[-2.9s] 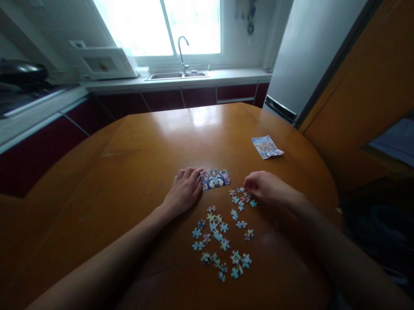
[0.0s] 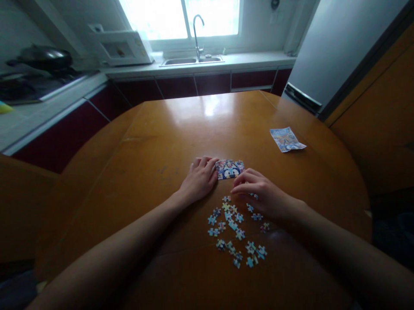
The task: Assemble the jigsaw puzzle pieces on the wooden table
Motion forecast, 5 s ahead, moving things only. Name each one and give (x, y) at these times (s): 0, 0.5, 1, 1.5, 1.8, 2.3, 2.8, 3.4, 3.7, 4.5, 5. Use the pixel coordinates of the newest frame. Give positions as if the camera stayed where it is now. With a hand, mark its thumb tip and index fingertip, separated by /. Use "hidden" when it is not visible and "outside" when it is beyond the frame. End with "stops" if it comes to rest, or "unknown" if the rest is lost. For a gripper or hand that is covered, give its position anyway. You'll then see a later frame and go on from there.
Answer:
right hand: (239, 195)/(230, 197) (237, 208)/(231, 216) (233, 230)/(227, 227) (225, 238)/(223, 231) (219, 258)/(223, 244) (230, 216)/(225, 218) (253, 176)/(251, 179) (261, 176)/(256, 178) (261, 189)/(258, 190) (265, 179)/(261, 180) (263, 173)/(259, 173)

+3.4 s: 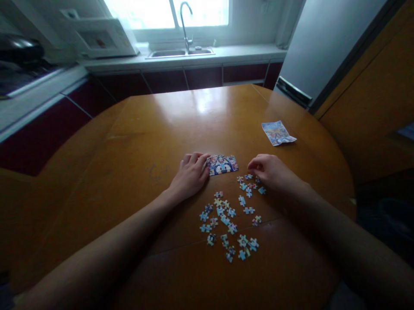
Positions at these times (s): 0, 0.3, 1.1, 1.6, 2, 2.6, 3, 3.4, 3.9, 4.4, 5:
right hand: (252, 170)/(248, 172) (253, 183)/(249, 185) (256, 173)/(253, 175) (255, 167)/(251, 168) (254, 167)/(250, 168) (255, 168)/(249, 171) (250, 176)/(248, 178) (249, 178)/(248, 179) (251, 176)/(250, 178) stops

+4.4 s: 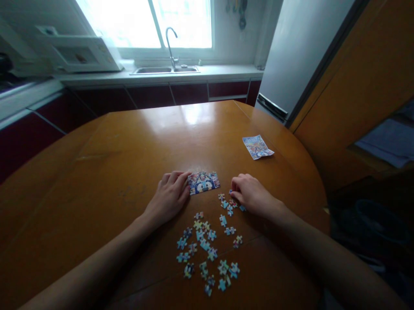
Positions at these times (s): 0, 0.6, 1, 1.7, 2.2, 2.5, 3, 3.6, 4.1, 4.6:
right hand: (232, 194)/(234, 194) (232, 194)/(234, 194) (232, 193)/(234, 194) (232, 188)/(231, 190) (226, 189)/(223, 189) (225, 186)/(223, 186) (226, 184)/(223, 184) (234, 174)/(231, 175) (243, 191)/(240, 192) (246, 196)/(242, 197)

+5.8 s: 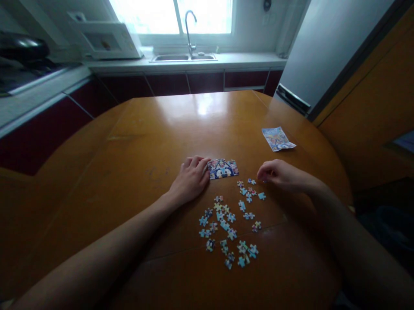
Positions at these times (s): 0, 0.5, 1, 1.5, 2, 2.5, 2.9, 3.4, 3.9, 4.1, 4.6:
right hand: (263, 178)/(260, 182) (263, 183)/(261, 187) (256, 186)/(253, 186) (255, 171)/(254, 172) (253, 176)/(251, 176) (253, 176)/(251, 177) (251, 179)/(250, 180) (247, 183)/(247, 185) (228, 262)/(230, 265) (227, 271)/(231, 271) (225, 264)/(229, 266)

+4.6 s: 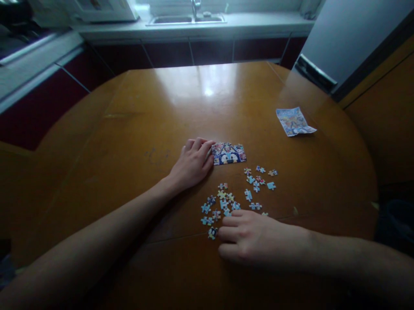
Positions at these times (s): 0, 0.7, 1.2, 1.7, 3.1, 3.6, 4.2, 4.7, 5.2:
small multicolored jigsaw piece: (230, 196) (230, 197) (230, 197) (238, 136) (233, 144) (235, 139) (233, 140) (234, 138) (231, 143)
right hand: (227, 254)/(231, 256) (230, 200)/(230, 199) (235, 199)/(233, 203) (238, 136)/(239, 137) (238, 140)/(232, 148) (243, 136)/(234, 142) (240, 139)/(232, 146) (239, 137)/(233, 141) (232, 145)/(231, 145)

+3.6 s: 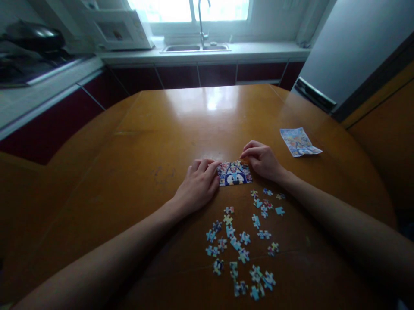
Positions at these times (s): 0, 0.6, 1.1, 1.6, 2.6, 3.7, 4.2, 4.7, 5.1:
left hand: (219, 176)/(222, 165) (218, 176)/(221, 165) (219, 176)/(224, 166) (220, 178)/(228, 168) (220, 177)/(228, 168) (219, 177)/(227, 167) (225, 174)/(227, 161) (229, 178)/(232, 165) (233, 175)/(234, 161)
right hand: (249, 156)/(241, 162) (246, 159)/(239, 166) (246, 157)/(240, 161) (239, 164)/(237, 164) (240, 161)/(238, 162) (244, 150)/(243, 150) stops

